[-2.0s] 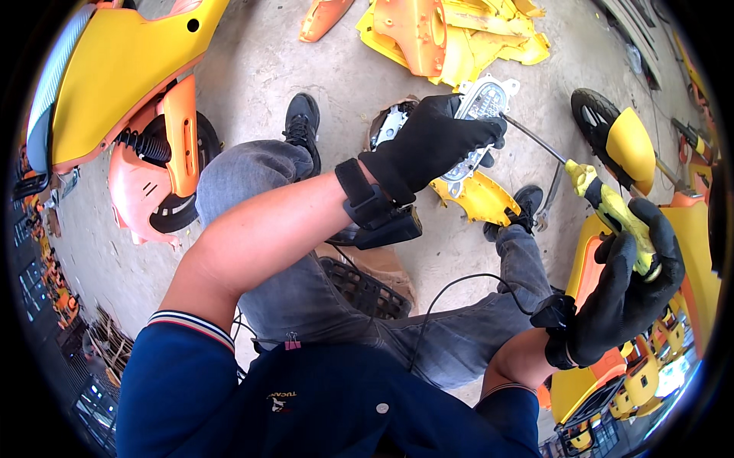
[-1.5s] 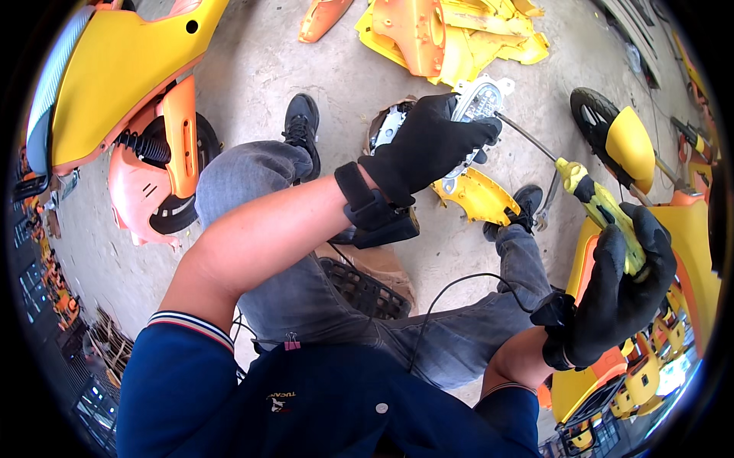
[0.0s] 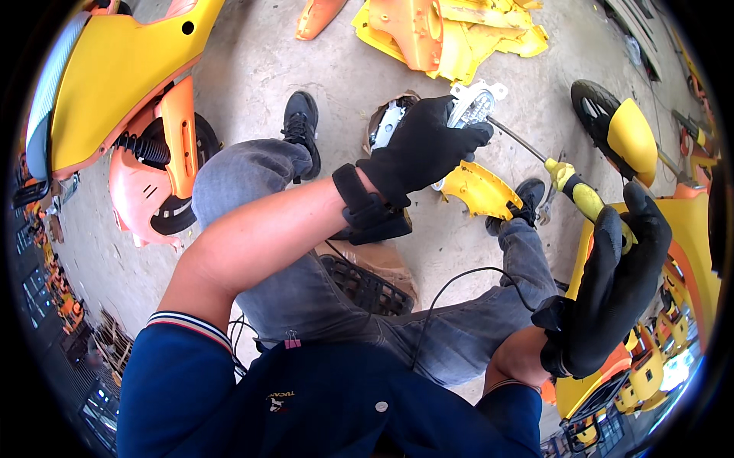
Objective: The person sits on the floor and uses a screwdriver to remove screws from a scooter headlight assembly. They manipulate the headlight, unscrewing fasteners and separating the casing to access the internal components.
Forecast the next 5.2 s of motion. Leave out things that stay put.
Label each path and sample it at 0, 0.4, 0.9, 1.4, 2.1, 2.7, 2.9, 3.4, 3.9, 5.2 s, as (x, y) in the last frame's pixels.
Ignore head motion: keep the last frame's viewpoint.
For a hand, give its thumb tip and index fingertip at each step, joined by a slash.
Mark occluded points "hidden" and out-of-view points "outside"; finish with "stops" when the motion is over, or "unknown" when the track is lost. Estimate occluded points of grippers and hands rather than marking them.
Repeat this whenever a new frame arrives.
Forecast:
white and clear scooter headlight assembly: (462, 131) (465, 134) (463, 133) (473, 147) (478, 167) (479, 174) (483, 176) (475, 181) (484, 182) (482, 181)
yellow and black screwdriver: (561, 174) (561, 178) (559, 177) (559, 200) (565, 226) (562, 241) (567, 240) (550, 250) (560, 249) (569, 254)
left hand: (488, 133)/(482, 130) (490, 139)/(479, 133) (490, 136)/(478, 132) (496, 156)/(487, 148) (497, 175)/(493, 171) (495, 183)/(490, 176) (498, 186)/(492, 177) (488, 186)/(484, 174) (497, 189)/(492, 178) (505, 187)/(499, 180)
right hand: (605, 223)/(636, 195) (604, 229)/(629, 199) (587, 236)/(608, 218) (592, 265)/(579, 217) (593, 272)/(588, 241) (576, 289)/(590, 251) (591, 293)/(597, 254) (570, 285)/(567, 281) (578, 298)/(587, 260) (585, 289)/(584, 277)

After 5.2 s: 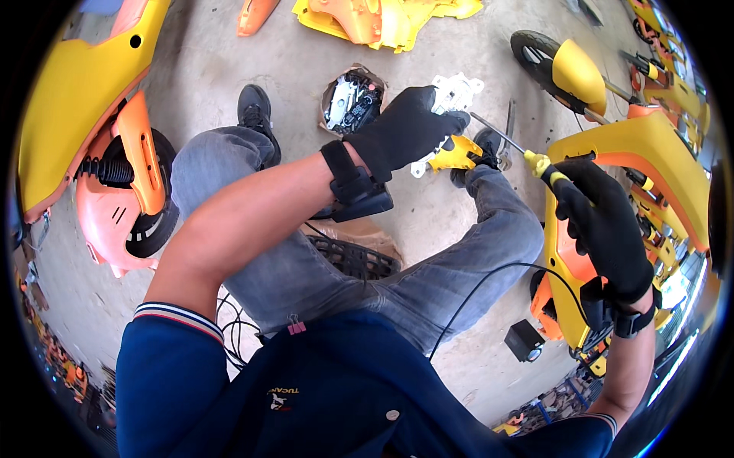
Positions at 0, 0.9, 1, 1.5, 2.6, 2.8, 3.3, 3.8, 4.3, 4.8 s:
white and clear scooter headlight assembly: (444, 123) (454, 126) (453, 125) (456, 128) (454, 128) (455, 128) (454, 127) (455, 122) (457, 121) (462, 124)
yellow and black screwdriver: (540, 165) (550, 166) (549, 165) (548, 168) (542, 152) (542, 155) (545, 152) (545, 162) (550, 159) (558, 156)
left hand: (466, 123)/(459, 120) (477, 113)/(476, 121) (478, 112)/(476, 121) (480, 118)/(472, 126) (468, 123)/(463, 126) (467, 122)/(460, 123) (472, 128)/(458, 126) (468, 129)/(457, 118) (471, 121)/(462, 117) (477, 126)/(473, 120)
right hand: (564, 190)/(559, 184) (566, 213)/(578, 167) (565, 213)/(577, 167) (561, 214)/(575, 170) (581, 199)/(581, 165) (575, 199)/(579, 163) (582, 201)/(581, 162) (575, 205)/(572, 164) (575, 203)/(574, 162) (581, 202)/(587, 170)

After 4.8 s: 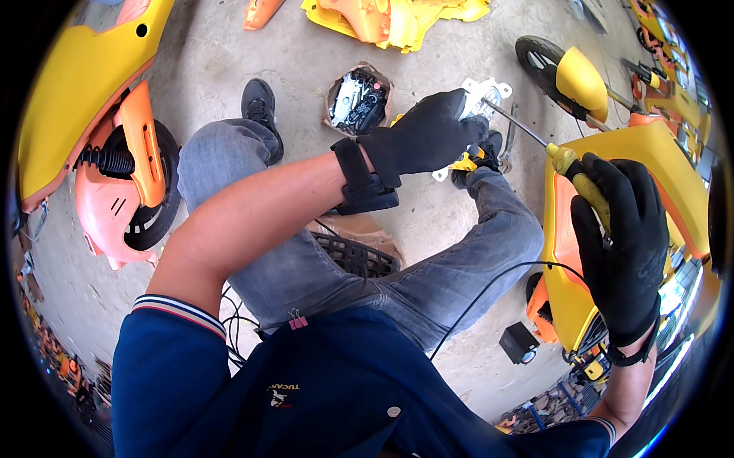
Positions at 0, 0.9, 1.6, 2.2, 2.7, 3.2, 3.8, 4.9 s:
white and clear scooter headlight assembly: (468, 125) (467, 130) (470, 110) (475, 99) (472, 100) (474, 113) (472, 129) (462, 111)
yellow and black screwdriver: (562, 158) (562, 167) (588, 133) (527, 126) (524, 123) (567, 116) (528, 77) (532, 224)
left hand: (482, 127)/(478, 121) (471, 141)/(467, 124) (482, 98)/(493, 100) (479, 88)/(495, 87) (487, 100)/(502, 103) (488, 110)/(501, 111) (489, 125)/(504, 124) (478, 106)/(490, 110)
right hand: (584, 202)/(590, 172) (588, 214)/(598, 172) (580, 184)/(583, 164) (487, 147)/(491, 136) (482, 150)/(481, 130) (522, 134)/(520, 128) (501, 107)/(503, 90) (535, 268)/(554, 236)

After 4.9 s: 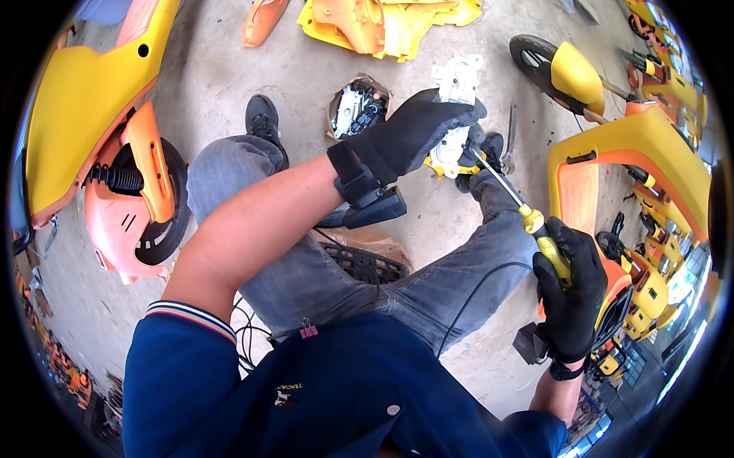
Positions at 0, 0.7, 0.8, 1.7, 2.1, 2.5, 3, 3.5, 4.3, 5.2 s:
white and clear scooter headlight assembly: (456, 114) (457, 118) (457, 118) (457, 127) stops
yellow and black screwdriver: (532, 220) (528, 219) (528, 219) (531, 215) (531, 215) (534, 210) (529, 211) (525, 218) (524, 209) (517, 210)
left hand: (471, 109)/(483, 112) (470, 109)/(482, 113) (470, 110)/(483, 114) (472, 124)/(482, 127) (473, 126)/(484, 130) (473, 130)/(484, 133) (476, 128)/(485, 131) (473, 132)/(484, 136) (474, 134)/(478, 133) (473, 132)/(472, 132)

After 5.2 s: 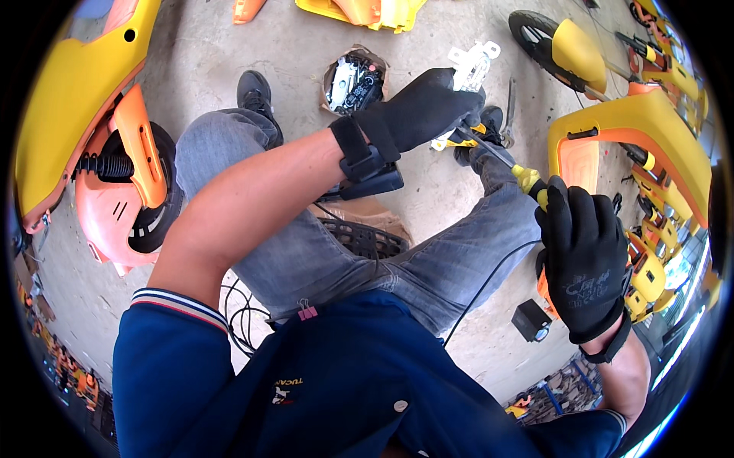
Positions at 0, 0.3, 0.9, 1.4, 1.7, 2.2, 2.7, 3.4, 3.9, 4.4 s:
white and clear scooter headlight assembly: (461, 96) (460, 101) (459, 97) (452, 82) (454, 84) (457, 86) (459, 90) (458, 94) (459, 89) (456, 81)
left hand: (479, 99)/(477, 100) (476, 105)/(477, 105) (476, 100)/(481, 100) (464, 71)/(481, 77) (468, 73)/(482, 80) (473, 75)/(489, 87) (479, 80)/(492, 93) (478, 89)/(484, 96) (477, 91)/(485, 91) (473, 93)/(482, 86)
right hand: (554, 221)/(558, 187) (553, 200)/(553, 194) (536, 212)/(547, 202) (550, 226)/(558, 196) (536, 231)/(550, 201) (533, 226)/(550, 194) (541, 228)/(558, 194) (567, 219)/(561, 179) (571, 211)/(577, 182) (544, 227)/(563, 191)

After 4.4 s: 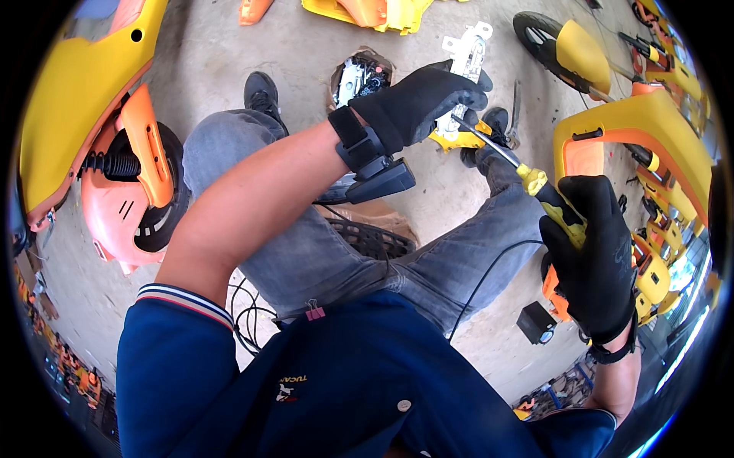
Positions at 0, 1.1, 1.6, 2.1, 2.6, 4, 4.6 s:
white and clear scooter headlight assembly: (461, 81) (463, 69) (463, 61) (460, 63) (461, 63) (456, 60) (461, 65)
yellow and black screwdriver: (532, 179) (536, 177) (540, 173) (531, 177) (532, 175) (531, 166) (540, 166)
left hand: (478, 94)/(487, 87) (475, 86)/(490, 76) (476, 84)/(491, 71) (470, 83)/(487, 73) (471, 83)/(489, 73) (466, 81)/(484, 71) (471, 86)/(490, 75)
right hand: (549, 226)/(567, 189) (554, 218)/(570, 187) (558, 213)/(572, 178) (553, 212)/(551, 193) (550, 216)/(562, 184) (555, 206)/(563, 175) (559, 207)/(575, 170)

